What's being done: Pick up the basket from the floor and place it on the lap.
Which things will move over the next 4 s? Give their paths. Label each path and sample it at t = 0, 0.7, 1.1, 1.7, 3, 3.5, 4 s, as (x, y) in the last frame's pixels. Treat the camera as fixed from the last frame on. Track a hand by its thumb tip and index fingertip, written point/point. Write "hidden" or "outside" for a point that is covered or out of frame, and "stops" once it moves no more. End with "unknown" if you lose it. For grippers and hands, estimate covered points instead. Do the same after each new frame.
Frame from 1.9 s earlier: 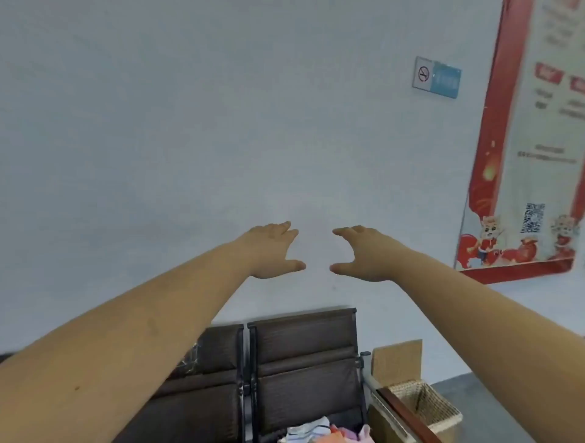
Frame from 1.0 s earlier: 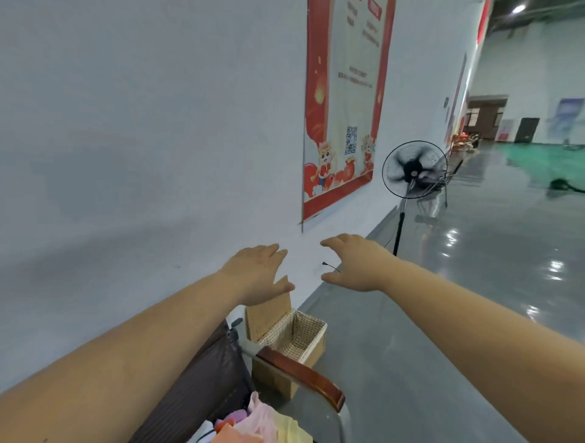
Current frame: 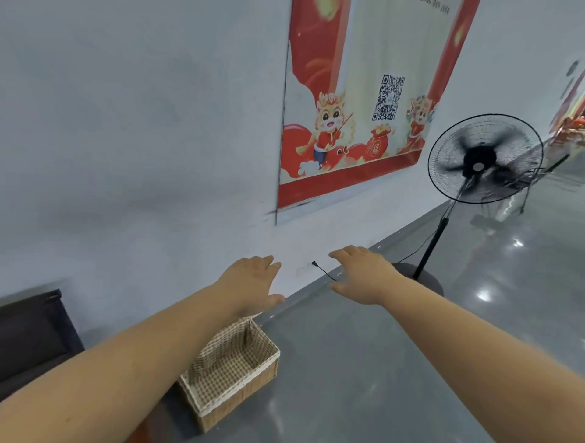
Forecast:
wicker basket with checkered lining: (229, 370) (229, 370) (229, 370) (229, 363) (256, 375) (263, 343) (276, 362)
left hand: (287, 291)/(282, 255) (252, 239)/(236, 223) (225, 282)/(208, 270) (210, 362)/(197, 352) (208, 390)/(202, 376) (191, 354)/(181, 335) (182, 370)/(186, 339)
right hand: (328, 279)/(327, 248) (285, 224)/(275, 210) (260, 259)/(251, 248) (251, 331)/(245, 320) (289, 322)/(280, 316) (311, 283)/(301, 274) (359, 327)/(349, 308)

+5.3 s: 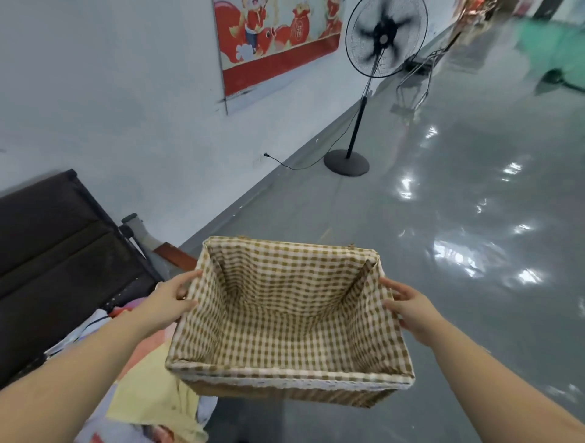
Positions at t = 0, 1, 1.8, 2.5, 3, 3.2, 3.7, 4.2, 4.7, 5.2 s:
wicker basket with checkered lining: (291, 318) outside outside outside outside outside outside outside stops
left hand: (195, 302)/(206, 269) (75, 411)/(115, 368) outside/(127, 442) outside outside outside outside outside outside outside
right hand: (385, 304)/(378, 282) outside outside outside outside outside outside outside outside outside

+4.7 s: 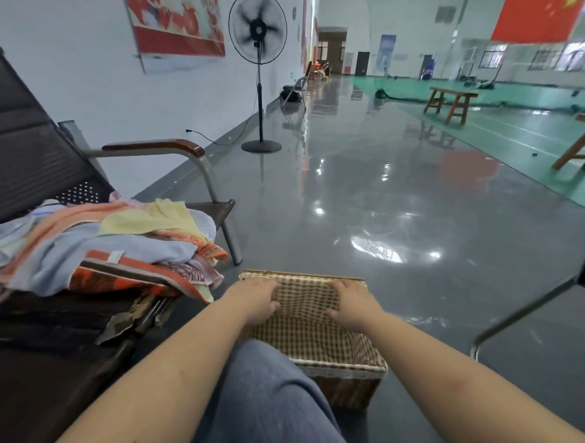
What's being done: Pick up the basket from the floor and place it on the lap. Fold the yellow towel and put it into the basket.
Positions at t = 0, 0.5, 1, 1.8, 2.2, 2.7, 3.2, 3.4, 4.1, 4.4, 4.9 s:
wicker basket with checkered lining: (311, 327) (311, 327) (302, 325) (302, 368) (243, 328) stops
yellow towel: (154, 219) (154, 219) (154, 219) (154, 219) (154, 219) (154, 219) (154, 219) (154, 219) (161, 229) (155, 228) (143, 247)
left hand: (281, 298)/(282, 278) (282, 347)/(279, 329) (285, 364)/(282, 356) (277, 422)/(277, 418) (279, 348)/(278, 328) (186, 271)/(183, 249) (138, 282)/(128, 261) (135, 259)/(127, 241) (132, 269)/(133, 260) (100, 245)/(101, 245) (113, 256)/(126, 247)
right hand: (324, 308)/(329, 279) (312, 342)/(319, 318) (323, 363)/(328, 365) (325, 426)/(334, 433) (304, 359)/(310, 332) (233, 269)/(239, 240) (170, 266)/(176, 246) (157, 250)/(158, 228) (144, 249)/(151, 246) (123, 250)/(132, 251) (113, 230)/(132, 234)

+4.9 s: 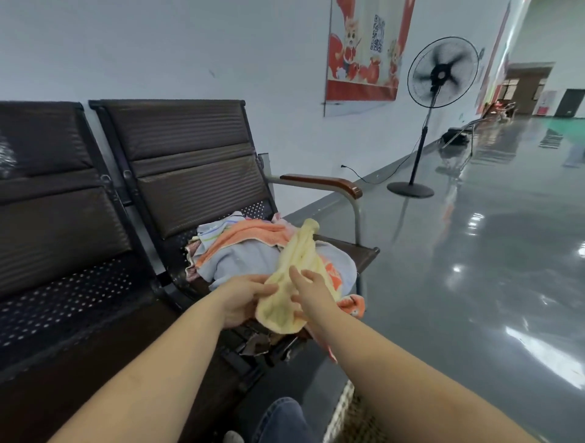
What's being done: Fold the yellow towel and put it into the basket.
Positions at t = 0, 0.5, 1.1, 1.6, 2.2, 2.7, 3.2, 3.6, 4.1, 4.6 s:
yellow towel: (294, 279) (260, 323) (262, 345) (193, 426) outside outside outside outside (112, 442) outside
left hand: (279, 290)/(290, 284) (256, 277)/(265, 296) (244, 288)/(256, 316) (183, 364)/(199, 351) (58, 388)/(97, 384) (7, 376)/(23, 376) outside outside outside outside
right hand: (285, 265)/(295, 270) (250, 306)/(240, 296) (257, 306)/(255, 290) (222, 314)/(220, 313) (64, 394)/(125, 335) (83, 406)/(99, 405) (152, 414)/(168, 410) (146, 349)/(150, 347) (157, 343)/(167, 333) (147, 341)/(156, 342)

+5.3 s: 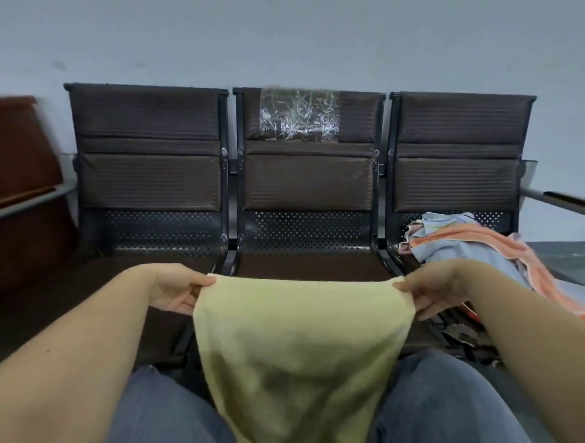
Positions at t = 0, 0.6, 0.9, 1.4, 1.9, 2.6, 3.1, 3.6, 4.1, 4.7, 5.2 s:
yellow towel: (302, 352) (311, 353) (308, 357) (306, 325) (301, 308) (299, 322) (305, 326) (309, 331) (310, 332) (309, 342) (308, 340)
left hand: (215, 282)/(222, 294) (236, 283)/(236, 289) (280, 339)/(249, 317) (281, 293)/(255, 275) (279, 264)/(261, 251) (265, 318)/(254, 300) (240, 326)/(228, 325) (248, 309)/(255, 296) (241, 323)/(240, 329) (238, 288)/(241, 302) (274, 293)/(268, 307)
right hand: (395, 289)/(393, 298) (389, 282)/(387, 289) (334, 329)/(356, 311) (324, 290)/(342, 276) (319, 263)/(331, 253) (309, 316)/(318, 301) (366, 322)/(379, 311) (384, 311)/(371, 296) (384, 322)/(386, 325) (380, 287)/(380, 298) (343, 290)/(346, 300)

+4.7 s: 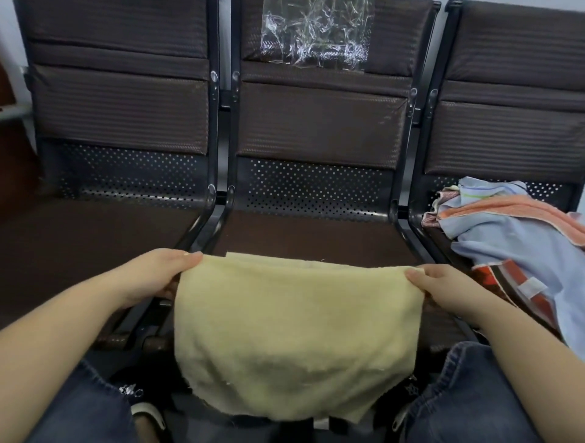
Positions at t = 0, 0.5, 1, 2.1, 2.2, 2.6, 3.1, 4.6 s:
yellow towel: (298, 333) (299, 325) (294, 348) (297, 365) (298, 343) (299, 317) (305, 299) (303, 292)
left hand: (206, 254)/(211, 272) (261, 263)/(251, 280) (224, 256)/(218, 281) (191, 289)/(180, 316) (198, 270)/(193, 291) (229, 228)/(230, 230) (275, 256)/(257, 217) (207, 332)/(185, 331)
right hand: (404, 269)/(400, 284) (350, 266)/(353, 279) (362, 289)/(356, 296) (408, 304)/(429, 327) (408, 287)/(411, 306) (384, 241)/(379, 241) (328, 265)/(348, 227) (404, 329)/(415, 338)

